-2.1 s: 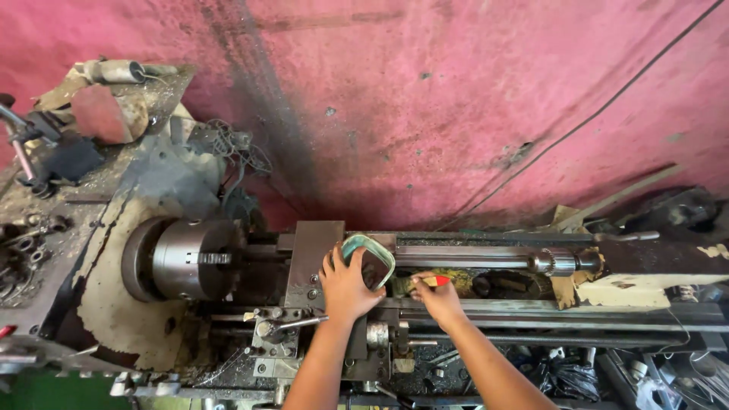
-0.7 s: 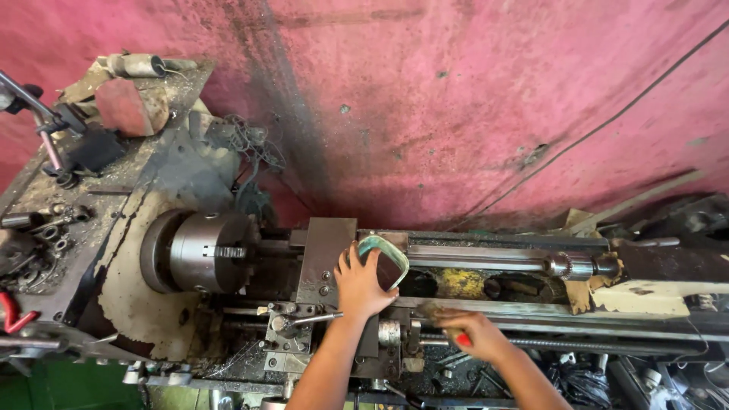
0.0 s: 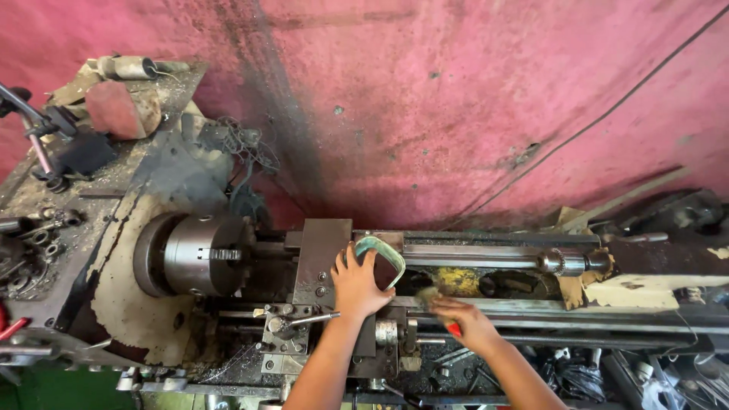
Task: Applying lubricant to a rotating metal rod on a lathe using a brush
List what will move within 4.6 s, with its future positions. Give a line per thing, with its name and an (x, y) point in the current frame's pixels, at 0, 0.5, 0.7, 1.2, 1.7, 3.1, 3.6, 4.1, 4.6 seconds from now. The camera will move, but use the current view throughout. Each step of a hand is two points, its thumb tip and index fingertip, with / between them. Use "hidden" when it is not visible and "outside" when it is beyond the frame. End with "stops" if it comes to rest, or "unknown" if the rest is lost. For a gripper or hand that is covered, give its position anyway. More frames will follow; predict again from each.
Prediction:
red-tipped paintbrush: (441, 312) (440, 317) (451, 321) (452, 313) (451, 307) (442, 293) (441, 310) (445, 314) (446, 318)
right hand: (446, 327)/(430, 309) (441, 326)/(427, 318) (459, 335)/(440, 323) (451, 321)/(440, 309) (454, 321)/(441, 303) (425, 297)/(435, 295) (433, 314)/(433, 309) (438, 318)/(438, 317) (442, 327)/(434, 319)

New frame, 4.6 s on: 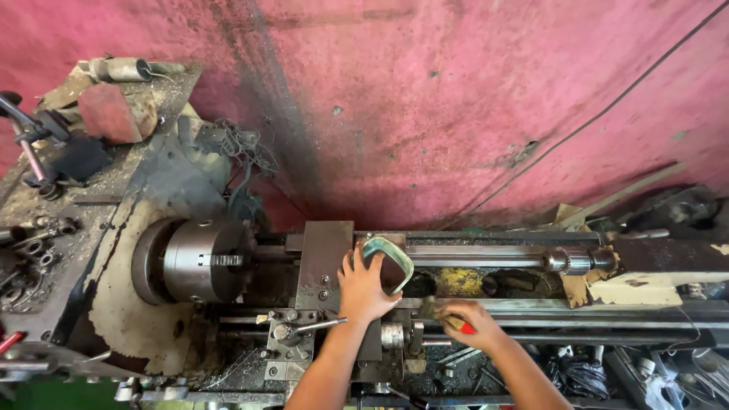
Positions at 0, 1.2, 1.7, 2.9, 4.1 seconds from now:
red-tipped paintbrush: (450, 319) (429, 293) (441, 305) (452, 296) (454, 314)
right hand: (446, 328)/(439, 320) (423, 305)/(420, 299) (439, 315)/(431, 306) (451, 306)/(445, 295) (459, 328)/(453, 322)

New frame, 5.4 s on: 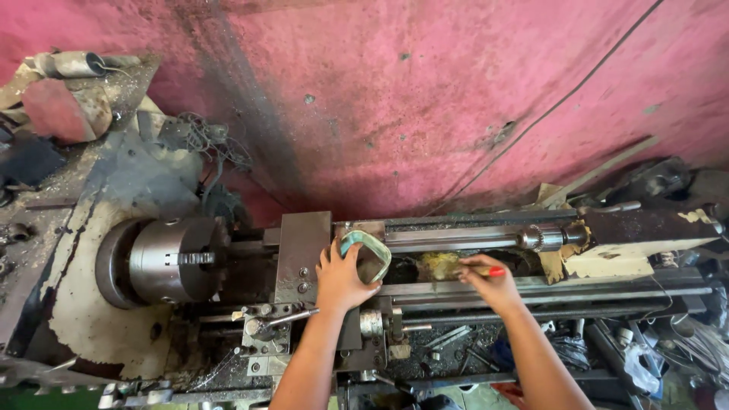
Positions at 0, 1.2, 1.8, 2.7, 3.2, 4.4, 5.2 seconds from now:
small green plastic container: (367, 256) (383, 255) (384, 253) (331, 238) (339, 239) (367, 247) (376, 253)
red-tipped paintbrush: (476, 270) (456, 282) (436, 292) (371, 281) (406, 272) (408, 275) (446, 269)
left hand: (378, 284)/(358, 246) (395, 288)/(377, 242) (398, 283)/(375, 242) (353, 259)/(323, 234) (361, 262)/(331, 233) (383, 274)/(359, 239) (387, 282)/(370, 241)
right hand: (462, 272)/(461, 264) (452, 284)/(451, 289) (436, 297)/(432, 291) (369, 285)/(367, 278) (412, 279)/(400, 276) (403, 283)/(397, 270) (447, 277)/(440, 265)

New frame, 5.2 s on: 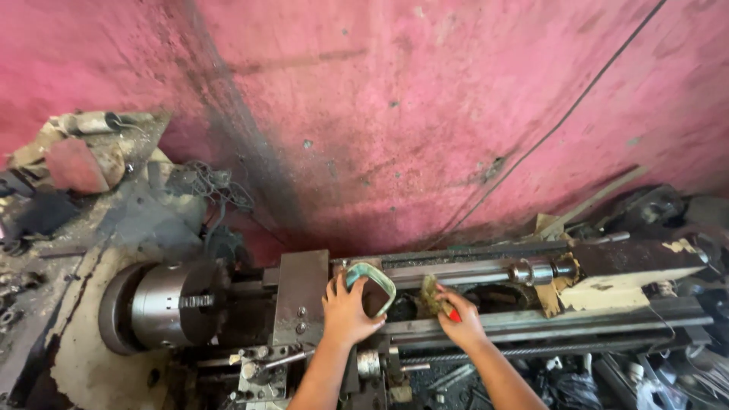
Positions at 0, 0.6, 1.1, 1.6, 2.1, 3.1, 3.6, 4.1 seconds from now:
small green plastic container: (371, 289) (373, 290) (373, 291) (376, 291) (375, 290) (374, 289) (348, 276) (341, 276)
red-tipped paintbrush: (442, 303) (433, 307) (453, 305) (417, 292) (400, 289) (413, 284) (420, 282) (401, 292)
left hand: (383, 318)/(365, 278) (384, 321)/(367, 279) (384, 320)/(367, 278) (386, 326)/(372, 271) (385, 325)/(373, 272) (384, 323)/(370, 271) (369, 300)/(337, 266) (364, 296)/(331, 269)
right hand: (443, 311)/(436, 299) (429, 314)/(421, 297) (448, 311)/(446, 294) (412, 293)/(408, 288) (396, 292)/(395, 285) (408, 285)/(405, 278) (418, 282)/(416, 276) (397, 297)/(393, 286)

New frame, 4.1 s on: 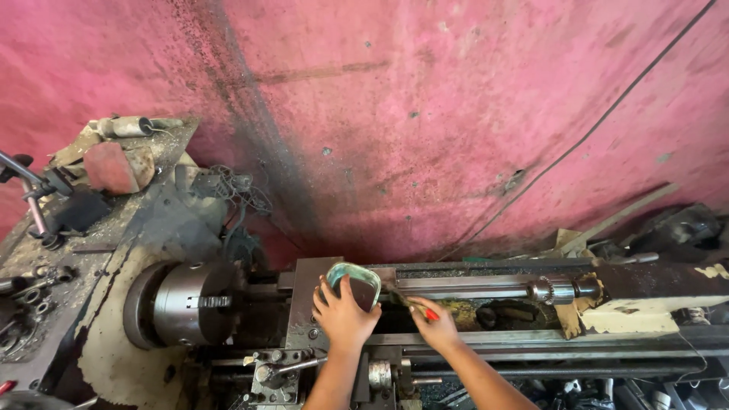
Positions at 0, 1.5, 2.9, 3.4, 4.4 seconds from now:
small green plastic container: (355, 286) (367, 290) (396, 287) (411, 296) (422, 297)
red-tipped paintbrush: (415, 305) (441, 311) (516, 309) (526, 310) (498, 308)
left hand: (377, 307)/(346, 278) (385, 316)/(357, 281) (408, 318)/(390, 275) (420, 328)/(408, 283) (429, 331)/(419, 285)
right hand: (411, 310)/(407, 299) (437, 317)/(433, 306) (510, 311)/(510, 300) (520, 310)/(521, 300) (494, 311)/(493, 302)

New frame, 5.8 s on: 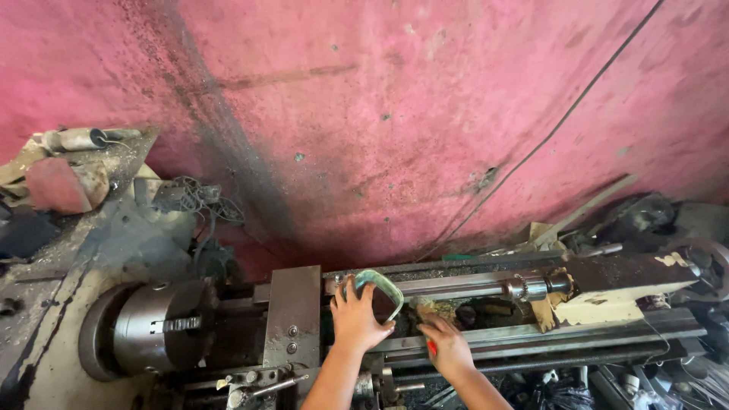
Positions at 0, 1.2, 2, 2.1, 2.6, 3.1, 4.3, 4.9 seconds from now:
small green plastic container: (378, 296) (369, 291) (324, 299) (315, 300) (319, 302) (324, 304) (295, 307) (317, 303)
red-tipped paintbrush: (428, 330) (425, 330) (378, 322) (373, 318) (378, 309) (367, 318) (348, 307) (420, 305)
left hand: (393, 326)/(371, 285) (387, 317)/(361, 279) (348, 318)/(313, 291) (338, 317)/(305, 293) (341, 321)/(310, 298) (346, 326)/(314, 298) (324, 314)/(287, 308) (340, 322)/(311, 301)
right hand: (433, 348)/(417, 325) (429, 342)/(419, 321) (373, 328)/(368, 318) (364, 325)/(358, 316) (372, 314)/(367, 307) (362, 321)/(360, 309) (341, 310)/(338, 306) (418, 302)/(415, 299)

